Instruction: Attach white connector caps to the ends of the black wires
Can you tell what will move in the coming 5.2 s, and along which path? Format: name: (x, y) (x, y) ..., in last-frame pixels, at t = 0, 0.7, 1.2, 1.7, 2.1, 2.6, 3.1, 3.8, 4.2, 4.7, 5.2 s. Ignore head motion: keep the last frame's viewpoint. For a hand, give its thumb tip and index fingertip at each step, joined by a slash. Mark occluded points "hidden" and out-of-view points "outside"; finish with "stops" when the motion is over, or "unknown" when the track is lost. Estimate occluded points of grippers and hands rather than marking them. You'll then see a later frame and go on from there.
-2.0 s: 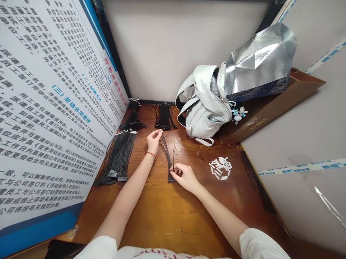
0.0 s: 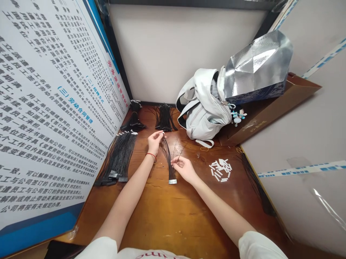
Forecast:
right hand: (173, 164)/(172, 163) (171, 136)/(172, 138) (168, 135)/(169, 137) (166, 135)/(167, 136) (166, 136)/(166, 137) (167, 135)/(167, 136) (167, 135)/(167, 137) (170, 133)/(167, 133) (167, 135)/(167, 137) stops

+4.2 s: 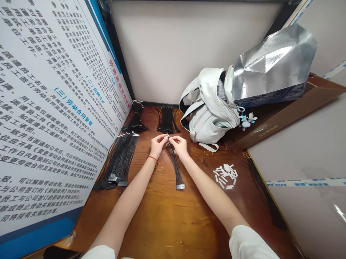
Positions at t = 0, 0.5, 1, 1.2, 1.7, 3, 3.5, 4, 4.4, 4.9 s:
black wire harness with white cap: (176, 163) (176, 163) (176, 164) (177, 164) (177, 164) (172, 154) (173, 155) (171, 153) (171, 154) (154, 159)
left hand: (168, 138)/(168, 135) (169, 138)/(168, 135) (169, 138)/(169, 135) (169, 138)/(169, 135) (170, 139)/(171, 136) (162, 156)/(156, 145) (168, 159)/(165, 148) (180, 167)/(183, 156) (187, 168)/(184, 155) (154, 156)/(149, 147)
right hand: (169, 138)/(169, 139) (169, 138)/(169, 139) (170, 138)/(169, 139) (170, 137)/(170, 138) (170, 138)/(170, 140) (185, 171)/(188, 158) (184, 170)/(186, 158) (182, 169)/(185, 158) (190, 169)/(185, 159) (165, 186)/(159, 178)

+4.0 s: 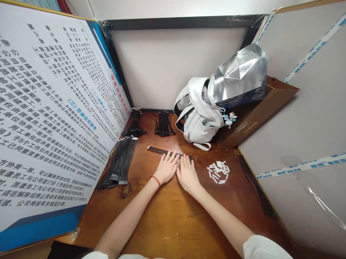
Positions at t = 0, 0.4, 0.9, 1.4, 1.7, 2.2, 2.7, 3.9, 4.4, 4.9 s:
black wire harness with white cap: (167, 153) (167, 153) (152, 159) (157, 159) (137, 160) (129, 156) hidden hidden hidden hidden
black wire harness with loose ends: hidden hidden hidden hidden hidden hidden hidden hidden (160, 121) (160, 91)
left hand: (176, 165)/(179, 155) (182, 166)/(179, 154) (152, 157)/(147, 149) (157, 156)/(154, 153) (132, 154)/(134, 153) (138, 154)/(132, 146) (155, 140)/(155, 134) (153, 131)/(156, 129) (151, 125)/(153, 121) (159, 132)/(161, 128)
right hand: (178, 167)/(181, 157) (185, 167)/(181, 158) (162, 182)/(156, 176) (161, 184)/(154, 176) (162, 184)/(154, 177) (162, 185)/(155, 178) (163, 184)/(156, 178) (166, 119)/(166, 117) (156, 121)/(153, 122) (157, 89)/(157, 92)

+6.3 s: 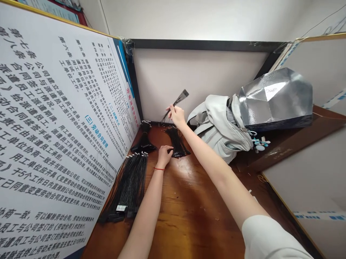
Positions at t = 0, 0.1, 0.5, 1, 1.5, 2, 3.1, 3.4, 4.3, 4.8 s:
black wire harness with loose ends: (174, 105) (179, 102) (197, 86) (181, 155) (186, 188) (188, 197) (196, 197) (199, 205) (186, 203) (186, 204)
left hand: (171, 151)/(174, 149) (171, 150)/(173, 149) (170, 151)/(172, 150) (175, 144)/(185, 149) (190, 182)/(193, 185) (190, 208)/(188, 202) (190, 198)/(185, 196) (180, 176)/(176, 172) (180, 171)/(177, 166) (182, 171)/(179, 167)
right hand: (174, 101)/(168, 108) (176, 99)/(169, 104) (191, 86)/(182, 90) (186, 152)/(177, 147) (187, 219)/(184, 210) (197, 213)/(185, 204) (193, 210)/(194, 205) (198, 226)/(197, 217) (236, 206)/(232, 205) (238, 205)/(235, 205)

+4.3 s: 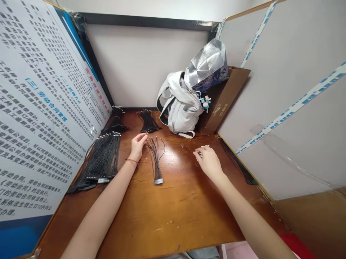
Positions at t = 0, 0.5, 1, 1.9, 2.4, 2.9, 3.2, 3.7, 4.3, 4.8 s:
small white connector cap: hidden hidden (185, 143) (152, 136) (152, 136) (151, 136) (151, 136) (151, 136) (150, 133) (150, 132)
left hand: (148, 135)/(147, 134) (151, 136)/(149, 135) (151, 135)/(150, 135) (152, 137)/(152, 137) (152, 137)/(152, 138) (151, 137)/(152, 138) (152, 137)/(152, 138) (151, 138)/(152, 139) (149, 135)/(150, 136) (148, 135)/(149, 136)
right hand: (194, 152)/(192, 153) (198, 153)/(195, 154) (185, 145)/(184, 146) (153, 135)/(153, 134) (152, 135)/(152, 135) (151, 136)/(152, 135) (151, 137)/(151, 136) (151, 137)/(151, 137) (154, 152)/(153, 153) (156, 175)/(154, 173)

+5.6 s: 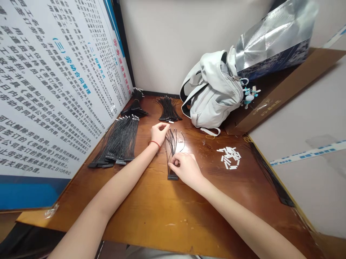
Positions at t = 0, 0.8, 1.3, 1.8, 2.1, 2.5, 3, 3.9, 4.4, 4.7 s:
black wire harness with loose ends: (172, 153) (176, 150) (183, 144) (183, 144) (182, 144) (183, 145) (182, 146) (180, 143) (170, 132) (168, 132)
small white connector cap: (171, 122) (168, 121) (161, 119) (167, 120) (167, 120) (163, 120) (162, 120) (168, 119) stops
left hand: (169, 125)/(170, 126) (167, 123)/(168, 125) (163, 120)/(163, 122) (168, 121)/(167, 124) (169, 121)/(167, 124) (173, 125)/(167, 126) (173, 125)/(167, 126) (167, 120)/(168, 120) (165, 120)/(164, 120) (166, 120)/(164, 119)
right hand: (171, 164)/(171, 166) (172, 151)/(174, 151) (184, 145)/(190, 144) (174, 130)/(174, 132) (177, 127)/(176, 129) (178, 127)/(177, 128) (182, 125)/(180, 126) (170, 117)/(172, 118) (171, 123)/(169, 124) (168, 125)/(166, 127)

